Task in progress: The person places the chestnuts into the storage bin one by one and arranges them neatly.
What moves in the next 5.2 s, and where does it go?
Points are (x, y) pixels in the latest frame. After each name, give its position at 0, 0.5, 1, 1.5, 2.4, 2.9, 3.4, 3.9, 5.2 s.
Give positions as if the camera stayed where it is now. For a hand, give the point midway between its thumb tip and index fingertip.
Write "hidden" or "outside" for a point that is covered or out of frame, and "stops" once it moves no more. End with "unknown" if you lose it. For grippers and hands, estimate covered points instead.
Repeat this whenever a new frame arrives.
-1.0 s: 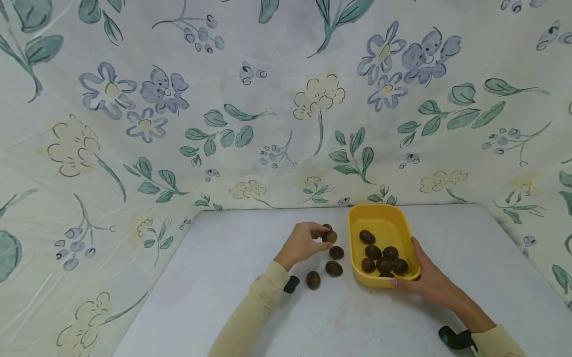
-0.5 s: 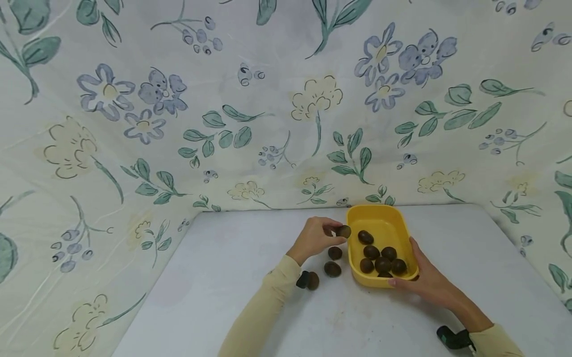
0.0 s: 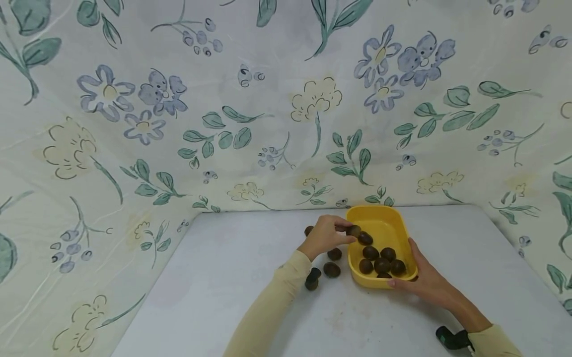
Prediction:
brown chestnut: (354, 231) (367, 232) (376, 237) (380, 240) (380, 244) (379, 249) stops
left hand: (339, 231) (353, 232) (361, 237) (363, 240) (365, 245) (364, 250) (363, 239) (326, 225) (311, 229)

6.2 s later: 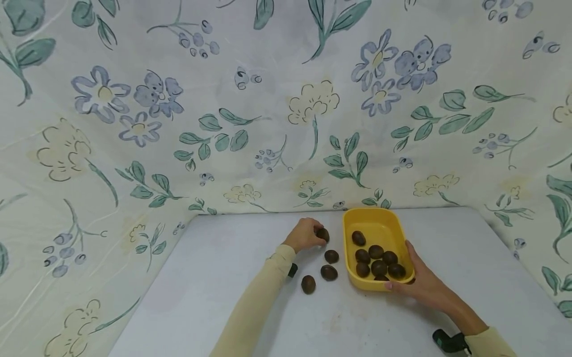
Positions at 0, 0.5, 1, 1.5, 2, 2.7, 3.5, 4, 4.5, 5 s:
brown chestnut: (323, 235) (322, 231) (331, 227) (340, 224) (353, 226) (363, 233) (366, 238) (366, 239) (368, 241) (367, 246)
left hand: (310, 234) (310, 230) (318, 226) (328, 224) (340, 226) (350, 232) (353, 238) (353, 241) (356, 241) (353, 249)

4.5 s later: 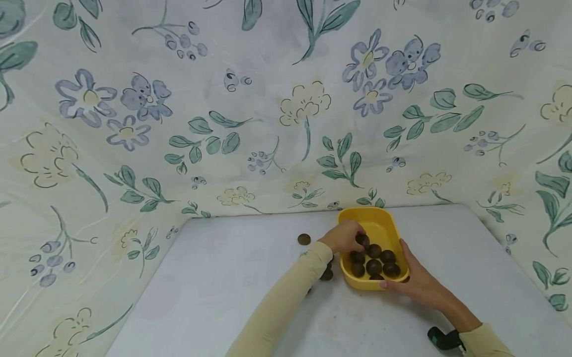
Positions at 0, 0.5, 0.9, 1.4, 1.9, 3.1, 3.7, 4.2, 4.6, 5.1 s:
brown chestnut: (304, 239) (304, 239) (304, 239) (304, 239) hidden (305, 239) (306, 237) (316, 232) (330, 228) (343, 226)
left hand: (350, 241) (348, 249) (347, 250) (348, 234) (311, 225) (291, 237) (295, 236) (305, 230) (318, 227) (331, 225)

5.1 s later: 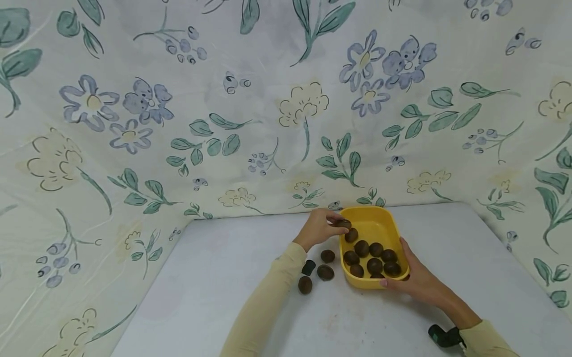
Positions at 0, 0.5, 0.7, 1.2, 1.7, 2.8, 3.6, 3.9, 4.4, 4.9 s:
brown chestnut: (343, 225) (352, 230) (354, 231) (360, 232) (364, 235) (367, 237) (367, 239) (367, 241) stops
left hand: (331, 225) (339, 229) (342, 230) (347, 231) (352, 234) (354, 237) (355, 238) (354, 241) (354, 244) (353, 236)

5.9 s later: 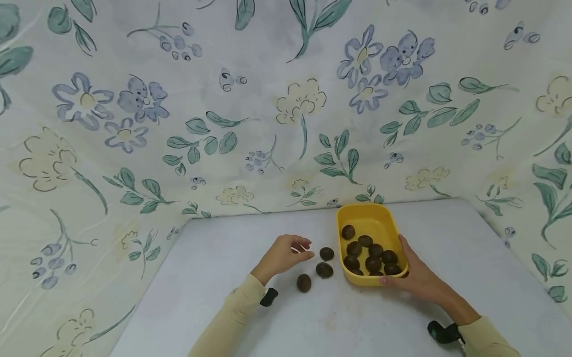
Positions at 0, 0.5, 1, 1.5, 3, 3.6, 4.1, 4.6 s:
brown chestnut: (304, 283) (304, 282) (304, 282) (304, 282) (333, 243) (353, 247) (360, 247) (364, 249)
left hand: (298, 248) (293, 272) (292, 282) (292, 282) (320, 242) (341, 244) (348, 246) (352, 249)

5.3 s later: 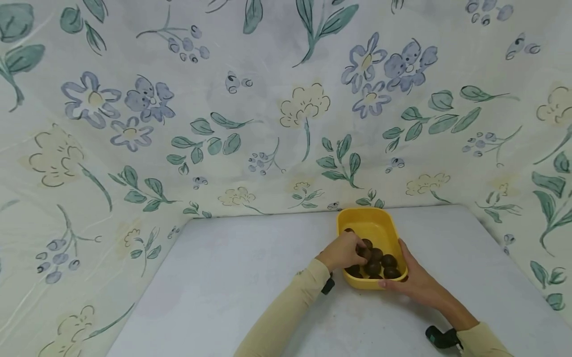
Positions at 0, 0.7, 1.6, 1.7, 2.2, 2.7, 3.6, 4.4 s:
brown chestnut: (324, 273) (324, 273) (324, 273) (324, 273) (324, 273) (324, 273) (324, 274) (324, 256)
left hand: (351, 255) (352, 256) (353, 256) (353, 255) (316, 236) (307, 263) (310, 273) (310, 254)

